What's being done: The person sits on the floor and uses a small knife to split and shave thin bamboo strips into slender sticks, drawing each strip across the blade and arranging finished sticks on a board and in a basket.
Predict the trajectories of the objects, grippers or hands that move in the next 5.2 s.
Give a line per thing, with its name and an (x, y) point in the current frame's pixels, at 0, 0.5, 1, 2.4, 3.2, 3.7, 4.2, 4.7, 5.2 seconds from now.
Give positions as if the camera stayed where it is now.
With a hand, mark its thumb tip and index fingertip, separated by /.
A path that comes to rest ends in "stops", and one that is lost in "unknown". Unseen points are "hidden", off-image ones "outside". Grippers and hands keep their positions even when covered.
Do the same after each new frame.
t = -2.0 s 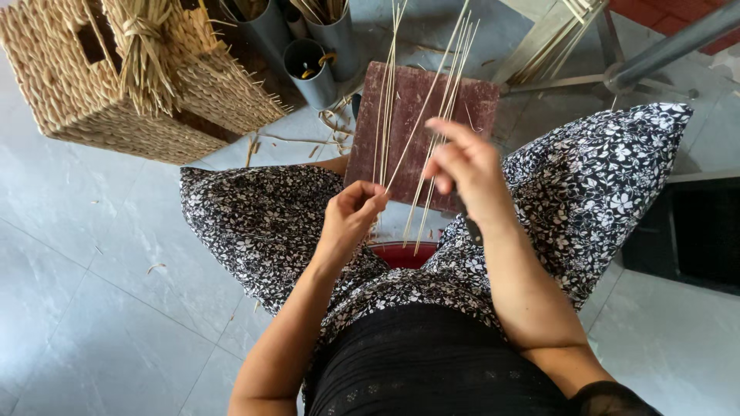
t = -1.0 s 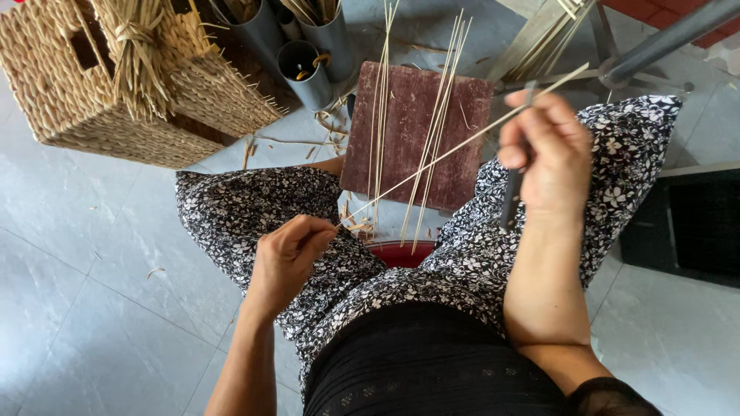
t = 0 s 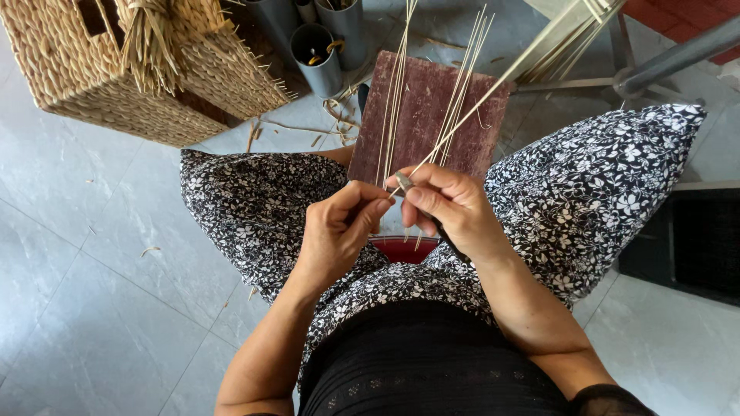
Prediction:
small black-handled knife: (432, 216) (463, 216) (487, 223) (414, 252) (414, 246) (433, 239) (502, 222) (495, 203) (357, 290)
thin bamboo strip: (483, 99) (491, 132) (458, 186) (415, 136) (462, 144) (486, 158) (450, 212) (286, 155) (167, 194)
left hand: (385, 203)/(388, 203) (364, 233)/(368, 236) (328, 269)/(332, 270) (376, 223)/(383, 218) (384, 231)/(389, 223) (378, 246)/(387, 245) (336, 278)/(346, 273) (259, 253)/(270, 243) (216, 216)/(211, 203)
right hand: (412, 191)/(395, 189) (451, 181)/(438, 170) (483, 182)/(472, 171) (400, 227)/(391, 193) (407, 238)/(386, 212) (425, 228)/(406, 212) (502, 204)/(494, 182) (503, 186)/(494, 156) (346, 289)/(320, 278)

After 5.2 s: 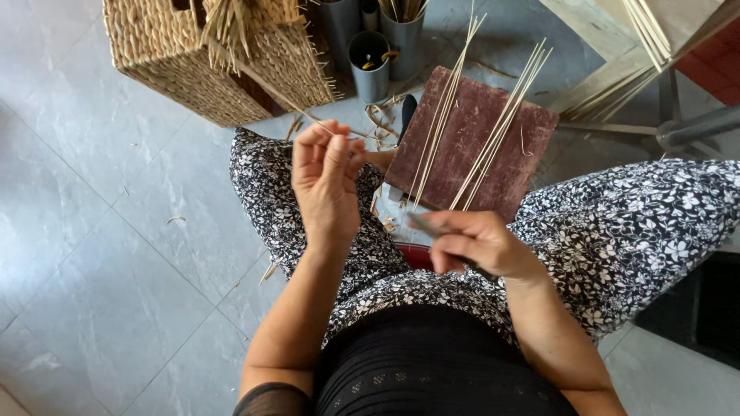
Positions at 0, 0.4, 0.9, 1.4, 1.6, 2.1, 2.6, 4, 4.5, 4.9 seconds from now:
small black-handled knife: (453, 243) (457, 206) (503, 189) (466, 218) (489, 222) (568, 192) (623, 190) (570, 216) (662, 218) outside
thin bamboo strip: (298, 110) (410, 162) (484, 159) (499, 167) (513, 165) (489, 191) (482, 201) (537, 196) (476, 212) (420, 151)
left hand: (338, 141)/(333, 129) (401, 164)/(403, 159) (407, 183)/(411, 166) (434, 204)/(438, 199) (433, 207)/(437, 205) (416, 220)/(422, 216) (403, 227)/(411, 224) (464, 225)/(465, 224) (404, 242)/(412, 238) (395, 195)/(401, 189)
right hand: (443, 240)/(415, 226) (454, 190)/(440, 163) (505, 172)/(492, 146) (459, 207)/(444, 188) (486, 198)/(472, 180) (569, 179)/(559, 155) (635, 173)/(630, 146) (566, 200)/(553, 185) (674, 204)/(668, 179) outside

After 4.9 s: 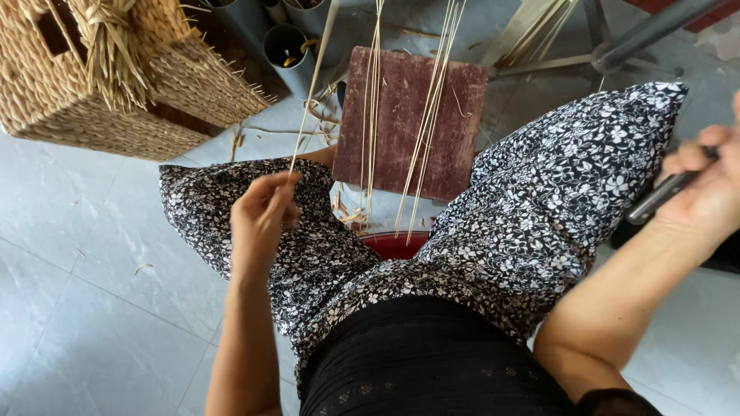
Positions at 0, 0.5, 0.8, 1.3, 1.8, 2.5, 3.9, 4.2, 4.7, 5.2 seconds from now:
small black-handled knife: (687, 176) (653, 182) (638, 122) (555, 55) (588, 81) (581, 100) (491, 178) (509, 180) (530, 176) (429, 218)
thin bamboo strip: (301, 133) (367, 106) (369, 99) hidden hidden hidden hidden hidden hidden hidden
thin bamboo strip: hidden hidden hidden hidden (467, 116) (470, 130) (474, 149) (458, 174) (368, 156) (439, 126)
left hand: (288, 185)/(295, 177) (373, 123)/(368, 116) (377, 117)/(367, 111) (439, 133)/(427, 136) (454, 150)/(448, 149) (457, 160)/(451, 158) (394, 236)/(394, 236) (358, 263)/(357, 262) (315, 265)/(317, 265) (388, 222)/(388, 221)
right hand: (723, 128)/(728, 103) (652, 156)/(654, 141) (643, 101)/(653, 71) (556, 35)/(547, 25) (594, 58)/(583, 46) (587, 79)/(576, 68) (479, 160)/(465, 154) (505, 152)/(492, 140) (533, 144)/(524, 121) (411, 203)/(396, 193)

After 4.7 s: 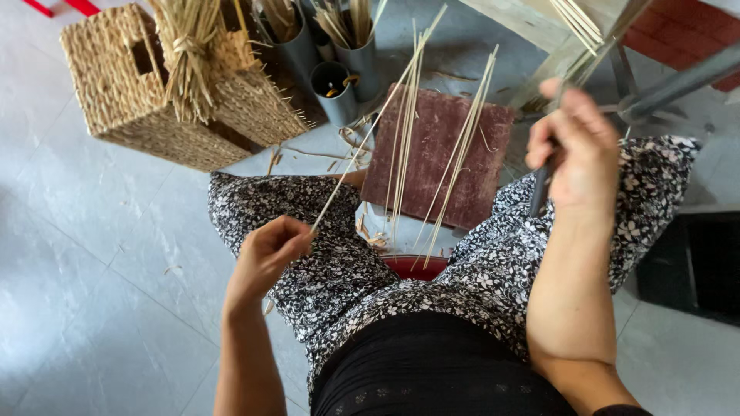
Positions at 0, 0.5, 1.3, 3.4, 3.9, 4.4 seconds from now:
small black-handled knife: (552, 148) (437, 194) (526, 142) (415, 43) (410, 43) (416, 41)
thin bamboo strip: (376, 121) (454, 95) (338, 112) (363, 25) (359, 26) (364, 23)
left hand: (309, 236)/(311, 238) (392, 197)/(393, 198) (300, 227)/(303, 225) unknown
right hand: (556, 109)/(547, 85) (418, 176)/(403, 166) (532, 111)/(523, 96) (409, 21)/(399, 12) (405, 21)/(395, 13) (412, 20)/(401, 10)

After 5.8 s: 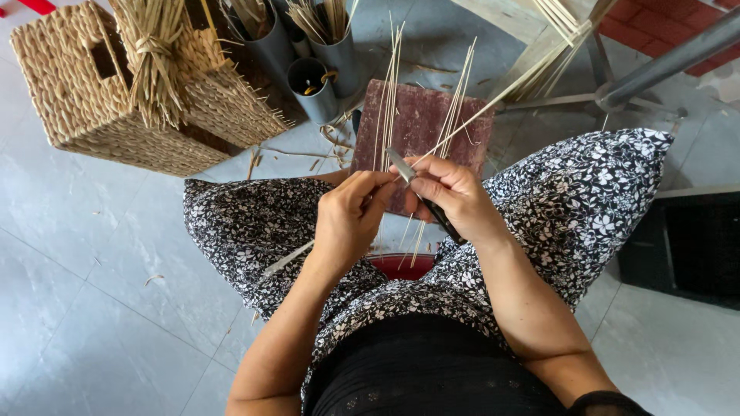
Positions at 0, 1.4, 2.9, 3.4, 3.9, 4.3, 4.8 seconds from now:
small black-handled knife: (425, 196) (540, 125) (490, 140) (415, 191) (444, 162) (470, 138) (497, 131)
thin bamboo strip: (405, 173) (320, 171) (357, 181) (389, 163) (394, 165) (367, 169) (383, 136)
left hand: (390, 189)/(390, 180) (304, 198)/(308, 193) (336, 197)/(340, 193) (376, 181)/(376, 174) (373, 186)/(375, 180) (335, 194)/(340, 188) (363, 166)/(368, 162)
right hand: (416, 180)/(399, 169) (539, 104)/(536, 85) (496, 114)/(487, 104) (401, 176)/(387, 167) (438, 144)/(424, 134) (475, 119)/(465, 107) (505, 105)/(501, 84)

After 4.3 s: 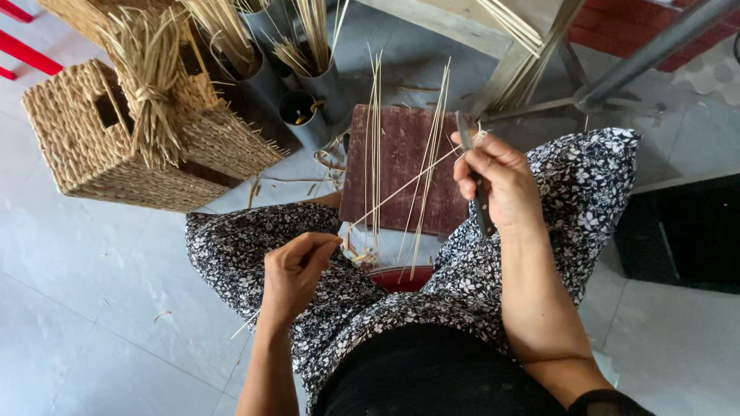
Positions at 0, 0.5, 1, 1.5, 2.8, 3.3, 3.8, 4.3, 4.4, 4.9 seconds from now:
small black-handled knife: (473, 173) (501, 162) (518, 116) (490, 91) (510, 100) (518, 100) (511, 108) (457, 157) (445, 165) (465, 148)
thin bamboo strip: (364, 216) (379, 177) (386, 137) hidden hidden hidden hidden hidden hidden hidden
thin bamboo strip: hidden hidden (437, 128) (437, 128) (437, 128) (437, 128) (443, 131) (426, 113) (435, 117) (458, 117)
left hand: (332, 246)/(337, 239) (360, 211)/(364, 205) (391, 125)/(386, 125) (426, 85)/(425, 84) (399, 143)/(400, 137) (446, 139)/(437, 143) (440, 146)/(434, 146) (406, 165)/(409, 159) (404, 181)/(406, 177) (405, 189)/(405, 187)
right hand: (476, 153)/(464, 141) (507, 135)/(500, 113) (532, 94)/(528, 80) (493, 71)/(491, 53) (519, 84)/(512, 75) (525, 86)/(517, 77) (517, 94)/(511, 84) (446, 139)/(434, 122) (435, 154)/(422, 139) (454, 133)/(440, 128)

